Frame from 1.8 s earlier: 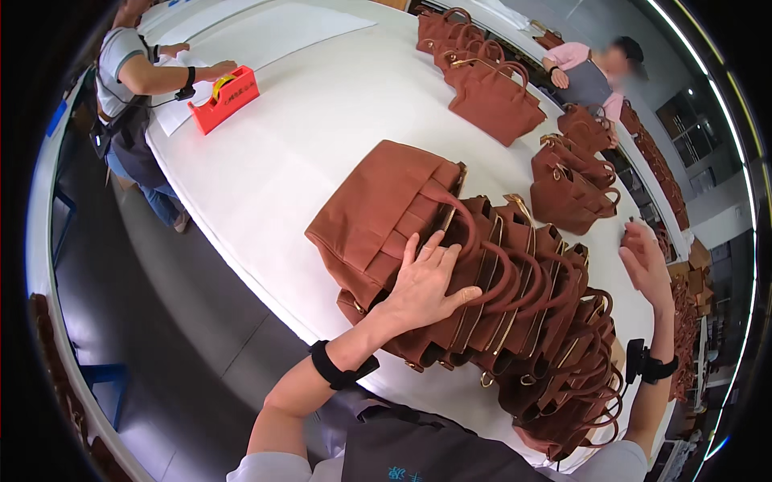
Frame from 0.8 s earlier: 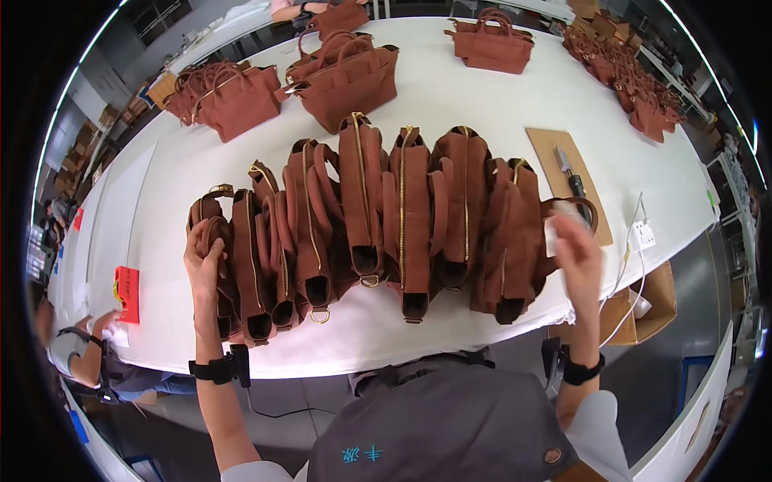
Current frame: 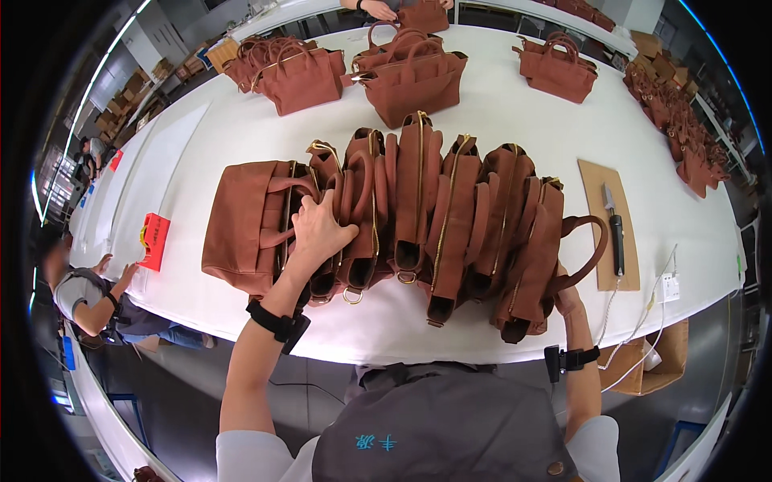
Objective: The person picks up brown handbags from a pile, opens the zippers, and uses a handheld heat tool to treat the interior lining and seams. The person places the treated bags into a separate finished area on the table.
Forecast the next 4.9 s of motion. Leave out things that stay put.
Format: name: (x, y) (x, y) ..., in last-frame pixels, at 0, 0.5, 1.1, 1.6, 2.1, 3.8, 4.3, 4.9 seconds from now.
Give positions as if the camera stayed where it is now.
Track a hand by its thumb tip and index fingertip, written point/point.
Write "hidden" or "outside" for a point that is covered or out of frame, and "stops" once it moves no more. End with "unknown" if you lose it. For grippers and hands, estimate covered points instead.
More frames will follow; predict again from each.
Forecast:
brown handbag: (531, 259) (521, 264) (387, 261) (415, 285) (395, 275) (429, 273) (413, 253) (421, 253)
brown handbag: (498, 219) (498, 219) (395, 185) (390, 205) stops
brown handbag: (455, 229) (455, 229) (336, 195) (340, 188) stops
brown handbag: (414, 195) (414, 195) (330, 152) (322, 152) stops
brown handbag: (362, 211) (362, 211) (293, 159) (289, 150) stops
brown handbag: (323, 223) (293, 216) (250, 161) (247, 163) (247, 163) (247, 163) (257, 158) (256, 157)
brown handbag: (293, 229) (249, 187) (214, 171) stops
left hand: (348, 230)/(333, 191) (253, 207)/(258, 198) (225, 143)/(229, 132) (202, 207)/(178, 213) (277, 253)/(272, 230) (249, 184)/(238, 171) (237, 130)/(229, 142) (342, 193)/(345, 159)
right hand: (549, 261)/(542, 247) (543, 262)/(528, 253) (393, 271)/(398, 250) (456, 275)/(461, 259) (461, 254)/(472, 226) (427, 211)/(422, 207) (392, 174)/(385, 162) (451, 184)/(434, 188)

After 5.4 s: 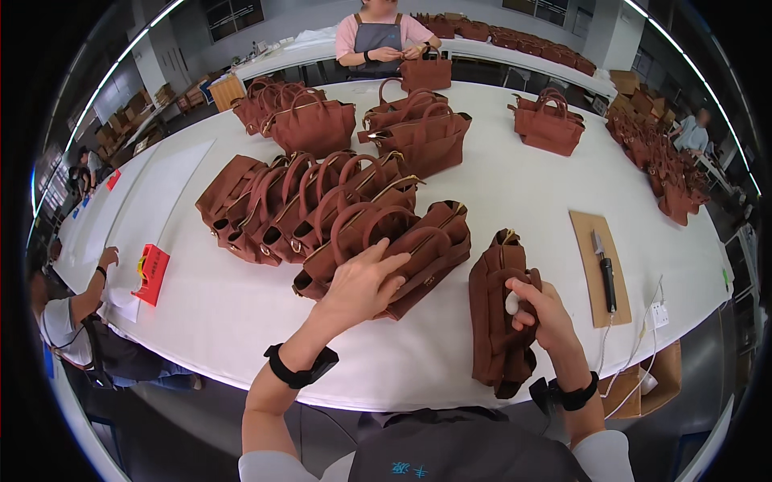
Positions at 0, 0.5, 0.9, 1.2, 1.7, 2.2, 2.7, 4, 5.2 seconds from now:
brown handbag: (501, 313) (542, 303) (534, 300) (536, 252) (541, 285) (540, 304) (540, 303) (536, 306) (519, 320)
left hand: (399, 283)/(406, 252) (273, 158)/(263, 144) (456, 195)/(471, 163) (441, 346)/(455, 315) (527, 307)/(527, 284) (527, 316)/(522, 298) (523, 297)/(536, 274) (512, 310)/(519, 299) (503, 335)/(509, 311)
right hand: (517, 279)/(511, 287) (551, 282)/(546, 297) (561, 273)/(551, 280) (524, 335)/(532, 322) (562, 304)/(567, 291) (560, 295)/(544, 290) (542, 336)/(542, 319) (517, 337)/(509, 318) (496, 349)/(488, 342)

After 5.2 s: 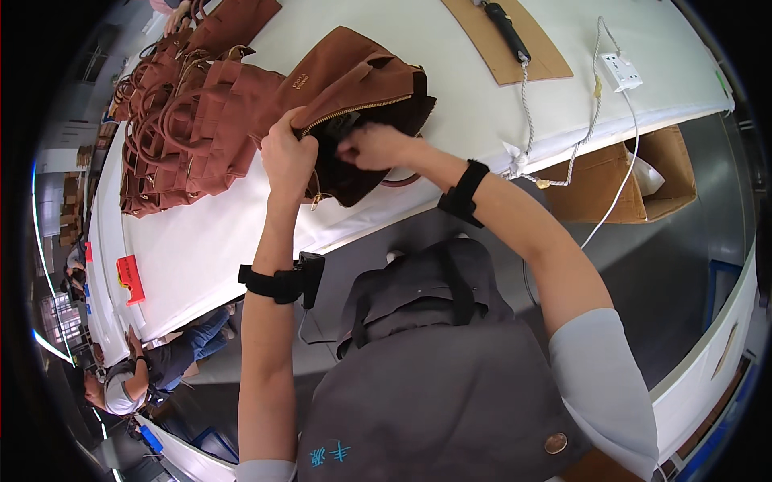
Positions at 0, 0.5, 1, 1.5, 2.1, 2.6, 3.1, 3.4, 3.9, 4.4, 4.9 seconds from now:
black-handled heat tool: (502, 24) (502, 24) (502, 24) (505, 36) (442, 136) (407, 137) (436, 129) (421, 128) (376, 178) (368, 191) (391, 176)
left hand: (300, 138)/(304, 109) (294, 114)/(297, 89) (290, 134)/(295, 102) (291, 127)/(296, 101) (308, 119)/(309, 91) (307, 126)/(312, 99) (307, 133)/(311, 101) (303, 134)/(307, 102) (302, 135)/(308, 102) (301, 138)/(310, 104) (312, 136)/(315, 105)
right hand: (350, 156)/(344, 152) (385, 105)/(376, 91) (421, 70)/(421, 69) (505, 44)/(509, 52) (474, 176)/(477, 146) (439, 174)/(445, 156) (452, 159)/(460, 136) (445, 161)/(454, 136) (414, 207)/(415, 178) (402, 226)/(403, 193) (428, 206)/(428, 181)

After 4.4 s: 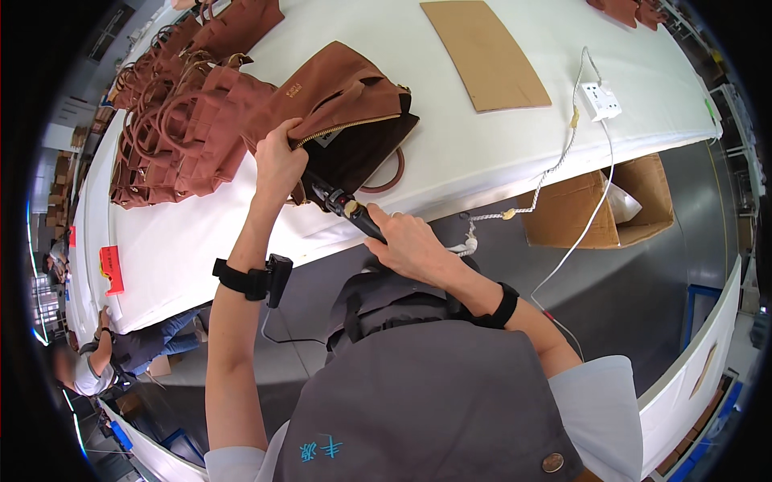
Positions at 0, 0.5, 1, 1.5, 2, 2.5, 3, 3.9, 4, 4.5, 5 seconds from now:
brown handbag: (335, 120) (334, 117) (235, 261) (130, 265) (122, 260) stops
brown handbag: (223, 133) (223, 133) (223, 133) (223, 133) (223, 133) (231, 121) (247, 128) (297, 128) (306, 134) (302, 106) (321, 127)
black-handled heat tool: (344, 205) (365, 193) (494, 117) (380, 99) (382, 108) (375, 75) (454, 130) (477, 135) (483, 117) (492, 55) (490, 54)
left hand: (288, 150)/(299, 118) (298, 149)/(304, 120) (157, 293)/(158, 281) (115, 297)/(116, 300) (99, 263)/(91, 254) (219, 157)/(217, 126) (238, 173)/(196, 159) (249, 117)/(251, 103) (258, 120)/(261, 115) (291, 142)/(297, 143) (252, 181)/(248, 150)
right hand: (373, 240)/(376, 209) (399, 223)/(401, 200) (556, 174)/(524, 148) (409, 138)/(408, 122) (403, 155)/(405, 137) (381, 143)/(380, 122) (453, 186)/(448, 165) (464, 197)/(469, 169) (475, 170)/(479, 152) (487, 95)/(493, 88) (488, 80)/(492, 82)

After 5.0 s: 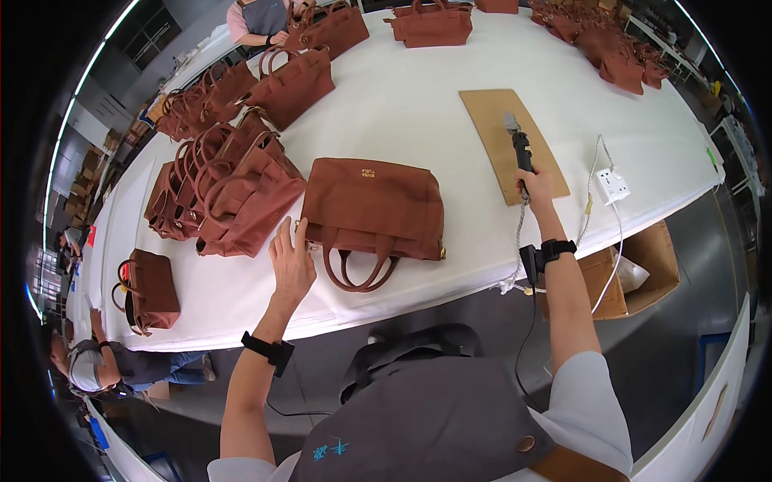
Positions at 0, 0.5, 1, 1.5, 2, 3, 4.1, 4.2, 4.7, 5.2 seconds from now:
black-handled heat tool: (520, 151) (521, 143) (523, 157) (523, 157) (523, 157) (523, 157) (478, 266) (460, 259) (427, 262) (407, 276)
left hand: (307, 250)/(307, 222) (344, 188)/(339, 180) (348, 215)/(352, 190) (325, 211)/(333, 187) (339, 226)/(346, 206) (338, 219)/(352, 196) (346, 216)/(352, 191) (346, 218)/(354, 193) stops
right hand: (517, 174)/(520, 176) (523, 165)/(528, 162) (351, 214)/(343, 207) (374, 274)/(368, 266) (340, 274)/(338, 260) (400, 238)/(403, 223) (508, 307)/(512, 277) (486, 299)/(494, 265) (454, 293)/(453, 258) (435, 311)/(432, 276)

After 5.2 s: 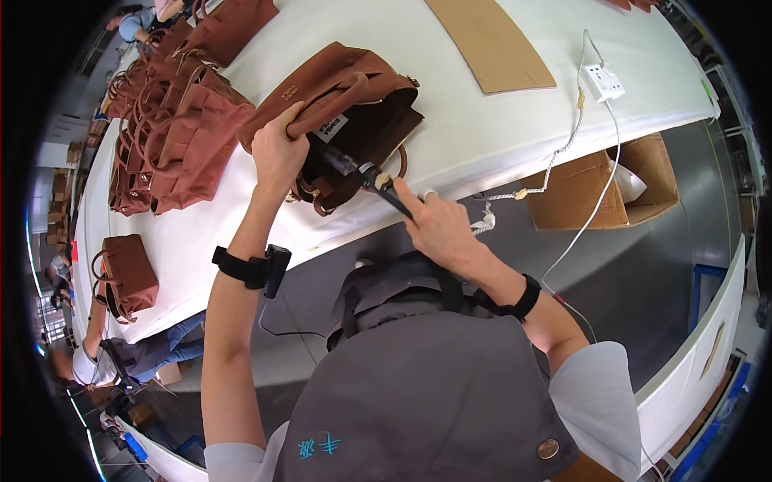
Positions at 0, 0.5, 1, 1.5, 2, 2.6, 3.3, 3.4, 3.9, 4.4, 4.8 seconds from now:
brown handbag: (335, 123) (337, 123) (334, 123) (325, 128) (159, 278) (150, 261) (135, 262) stops
brown handbag: (197, 151) (197, 151) (197, 151) (197, 151) (197, 151) (197, 151) (203, 141) (208, 137) (280, 93) (297, 92) (301, 122)
black-handled heat tool: (370, 178) (385, 162) (397, 149) (362, 193) (458, 76) (359, 103) (414, 90) (446, 100) (519, 110) (522, 38) (495, 31)
left hand: (295, 129)/(302, 102) (294, 128)/(302, 102) (299, 133)/(306, 105) (280, 133)/(282, 111) (142, 321)/(141, 309) (128, 300)/(135, 309) (176, 123)/(170, 119) (184, 110)/(182, 117) (260, 127)/(268, 122) (285, 137)/(281, 107) (300, 163)/(293, 138)
right hand: (412, 218)/(403, 177) (418, 207)/(413, 166) (438, 197)/(435, 156) (435, 227)/(424, 185) (525, 150)/(515, 132) (425, 146)/(423, 123) (475, 148)/(468, 139) (496, 160)/(490, 149) (544, 172)/(539, 164) (522, 64)/(523, 69) (500, 59)/(510, 61)

